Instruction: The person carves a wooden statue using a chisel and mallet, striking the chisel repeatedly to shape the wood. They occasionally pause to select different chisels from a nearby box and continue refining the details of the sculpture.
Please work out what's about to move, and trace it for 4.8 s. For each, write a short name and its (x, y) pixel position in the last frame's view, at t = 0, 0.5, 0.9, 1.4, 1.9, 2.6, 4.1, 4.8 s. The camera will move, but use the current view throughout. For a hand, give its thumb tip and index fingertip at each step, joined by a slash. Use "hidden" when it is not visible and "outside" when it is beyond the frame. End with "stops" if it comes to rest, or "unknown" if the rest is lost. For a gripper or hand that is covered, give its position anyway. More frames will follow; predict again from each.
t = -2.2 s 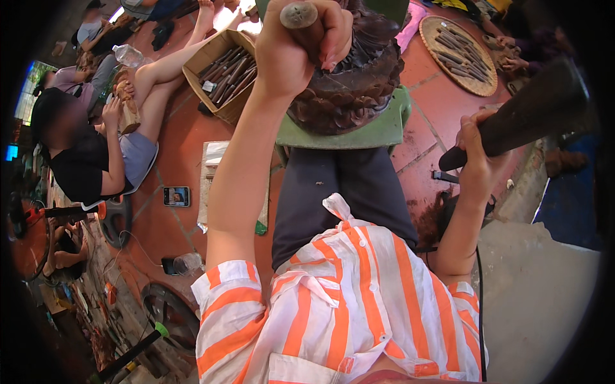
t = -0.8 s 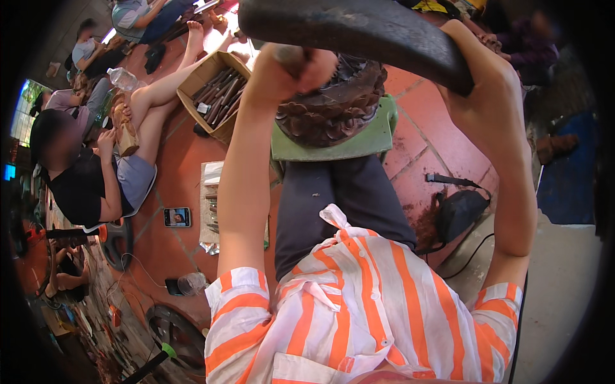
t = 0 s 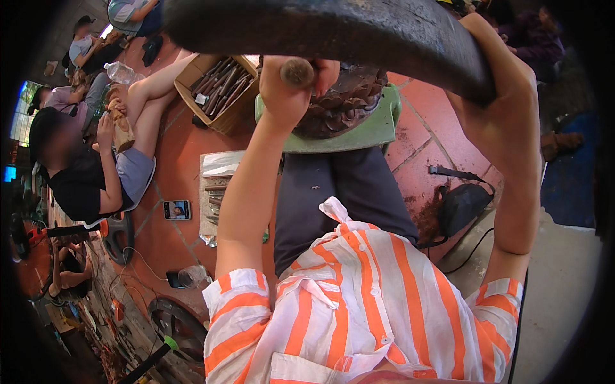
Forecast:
wood-handled chisel: (299, 76) (301, 72) (302, 52) (271, 87) (292, 49) (332, 29) (318, 28) (334, 40)
dark wooden mallet: (360, 29) (352, 31) (336, 24) (388, 43) (403, 39) (456, 46) (411, 25) (385, 24)
left hand: (256, 40)/(314, 81) (277, 42)/(313, 82) (277, 18)/(315, 56) (238, 37)/(278, 96) outside/(288, 3) outside/(341, 32) outside/(319, 29) (333, 1)/(340, 41)
right hand: (445, 71)/(447, 29) (439, 68)/(439, 32) (430, 65)/(427, 32) (463, 79)/(465, 41) (468, 95)/(476, 66) (453, 54)/(459, 30) (450, 52)/(454, 32) (443, 63)/(450, 39)

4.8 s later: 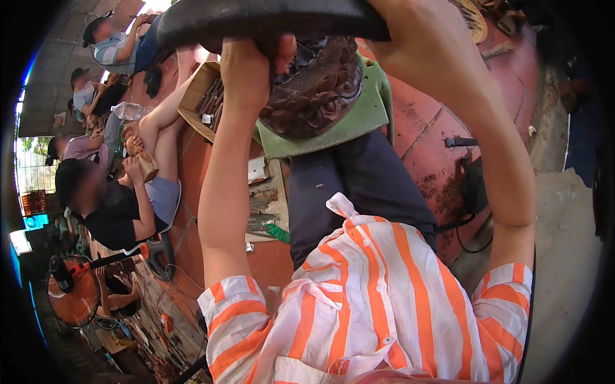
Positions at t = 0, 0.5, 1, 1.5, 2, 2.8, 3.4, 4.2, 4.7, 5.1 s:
wood-handled chisel: (268, 50) (273, 54) (179, 76) (338, 96) (336, 81) (331, 98) (340, 95) (335, 80) stops
dark wooden mallet: (293, 17) (295, 21) (404, 17) (476, 91) (451, 87) (439, 95) (453, 95) (447, 92) (452, 99) (438, 96)
left hand: (250, 13)/(276, 48) (265, 16)/(279, 53) (145, 42)/(197, 86) (392, 83)/(376, 97) (383, 58)/(370, 77) (368, 84)/(357, 96) (392, 78)/(376, 93) (361, 47)/(356, 70) (369, 49)/(361, 73) (365, 52)/(357, 73)
right hand: (382, 29)/outside (388, 32)/(380, 3) (410, 45)/(416, 9) (435, 117)/(445, 120) (411, 104)/(419, 100) (405, 113)/(414, 114) (417, 112)/(424, 113) (409, 113)/(419, 109) (403, 112)/(411, 109) (398, 113)/(406, 110)

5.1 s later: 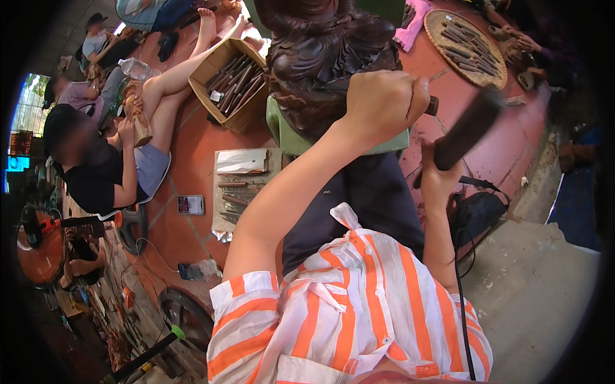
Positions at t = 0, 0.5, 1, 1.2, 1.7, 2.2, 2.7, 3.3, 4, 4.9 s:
wood-handled chisel: (382, 99) (358, 136) (389, 112) (387, 102) (383, 102) (381, 98) (383, 107) (377, 104) (363, 142) (370, 117)
dark wooden mallet: (463, 136) (461, 137) (474, 140) (482, 140) (456, 124) (478, 134) (491, 143) (466, 131) (467, 146) (453, 145)
left hand: (423, 81)/(405, 96) (430, 148)/(402, 146) (429, 101)/(413, 113) (423, 85)/(407, 101) (414, 78)/(405, 98) (414, 77)/(400, 98) (419, 88)/(407, 106) (408, 85)/(399, 101) (420, 160)/(398, 159) (399, 99)/(393, 113)
right hand: (424, 141)/(431, 141) (428, 146)/(437, 147) (435, 148)/(443, 153) (440, 146)/(447, 153) (439, 136)/(446, 136) (437, 136)/(444, 142) (443, 136)/(450, 143) (437, 137)/(444, 138) (426, 151)/(433, 155) (439, 137)/(444, 141)

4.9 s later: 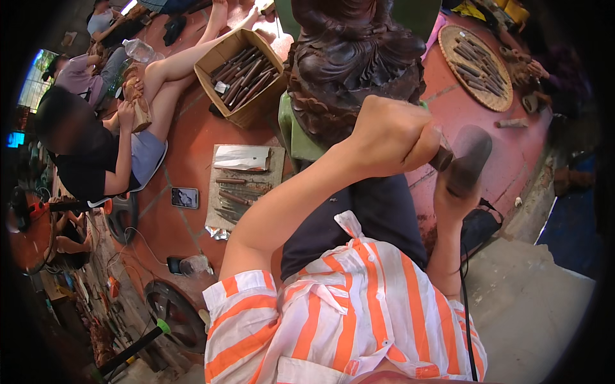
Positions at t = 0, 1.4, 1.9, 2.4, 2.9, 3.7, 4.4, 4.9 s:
wood-handled chisel: (396, 134) (379, 163) (282, 77) (289, 71) (285, 102) (356, 64) (340, 74) (362, 53)
dark wooden mallet: (465, 168) (493, 182) (446, 122) (428, 110) (462, 107) (524, 163) (447, 94) (445, 57)
dark wooden Buddha statue: (352, 56) (352, 56) (355, 68) (354, 62) (355, 59) (397, 118) stops
left hand: (428, 122)/(418, 133) (428, 215)/(403, 195) (300, 72)/(291, 81) (315, 64)/(310, 80) (313, 91)/(309, 108) (335, 17)/(359, 76) (315, 31)/(346, 76) (349, 7)/(362, 61)
right hand: (452, 159)/(458, 164) (444, 167)/(451, 163) (416, 133)/(422, 117) (398, 124)/(410, 106) (435, 117)/(438, 110) (475, 194)/(488, 173) (514, 134)/(532, 127) (505, 116)/(520, 93)

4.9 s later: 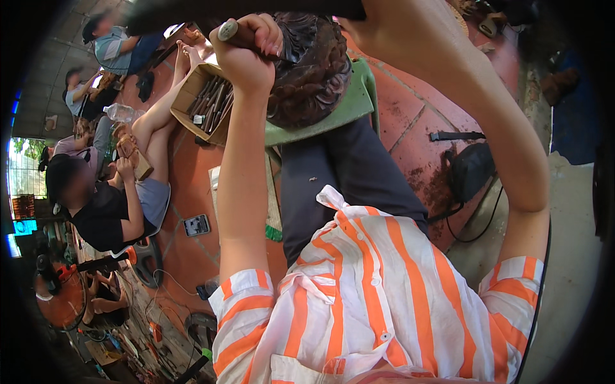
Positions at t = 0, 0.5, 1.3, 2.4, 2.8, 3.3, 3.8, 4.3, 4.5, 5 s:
wood-handled chisel: (248, 40) (224, 58) (251, 71) (199, 64) (229, 46) (263, 31) (291, 21) (290, 16) (288, 14) (232, 62)
dark wooden mallet: (269, 6) (294, 8) (279, 31) (324, 15) (342, 18) (361, 15) outside outside outside (438, 30)
left hand: (221, 17)/(253, 45) (201, 44)/(225, 74) (216, 61)/(257, 72) (101, 63)/(172, 48) (188, 23)/(223, 8) (222, 9)/(250, 2) outside/(295, 17) outside/(297, 8) outside/(296, 6) (164, 4)/(187, 55)
right hand: (363, 9)/outside (386, 16)/outside (380, 36)/outside (413, 39)/(409, 4) (420, 48)/(412, 6) (425, 52)/(420, 5) (404, 15)/outside (415, 23)/(406, 5) (413, 17)/outside (416, 25)/(419, 3)

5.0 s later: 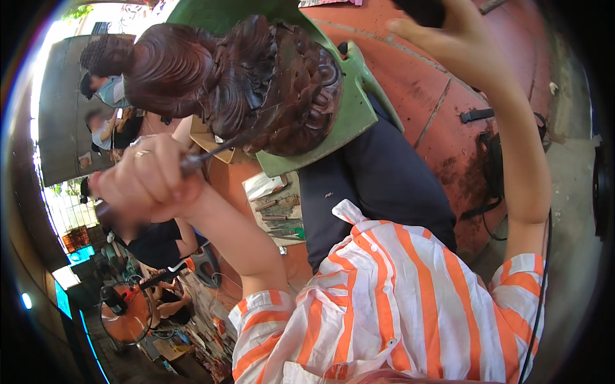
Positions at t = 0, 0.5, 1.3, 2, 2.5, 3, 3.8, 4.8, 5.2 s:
wood-handled chisel: (178, 173) (338, 91) (311, 62) (320, 124) (343, 143) (280, 190) (263, 185) (338, 160) (265, 194)
dark wooden mallet: (421, 10) (450, 11) (441, 38) (423, 57) (436, 61) (362, 238) (312, 221) (323, 264) (324, 263)
left hand: (95, 165)/(138, 199) (374, 47)/(364, 60) (321, 16)/(330, 45) (388, 116)/(349, 115) (414, 205)/(406, 162) (324, 191)/(293, 201) (293, 183)/(273, 194) (365, 212)/(357, 202) (289, 175)/(279, 187)
right hand: (384, 13)/outside (426, 60)/(436, 52) (410, 72)/(416, 63) (409, 94)/(417, 87) (420, 115)/(426, 97) (405, 223)/(391, 208) (349, 199)/(337, 197) (379, 213)/(367, 214) (372, 227)/(371, 227)

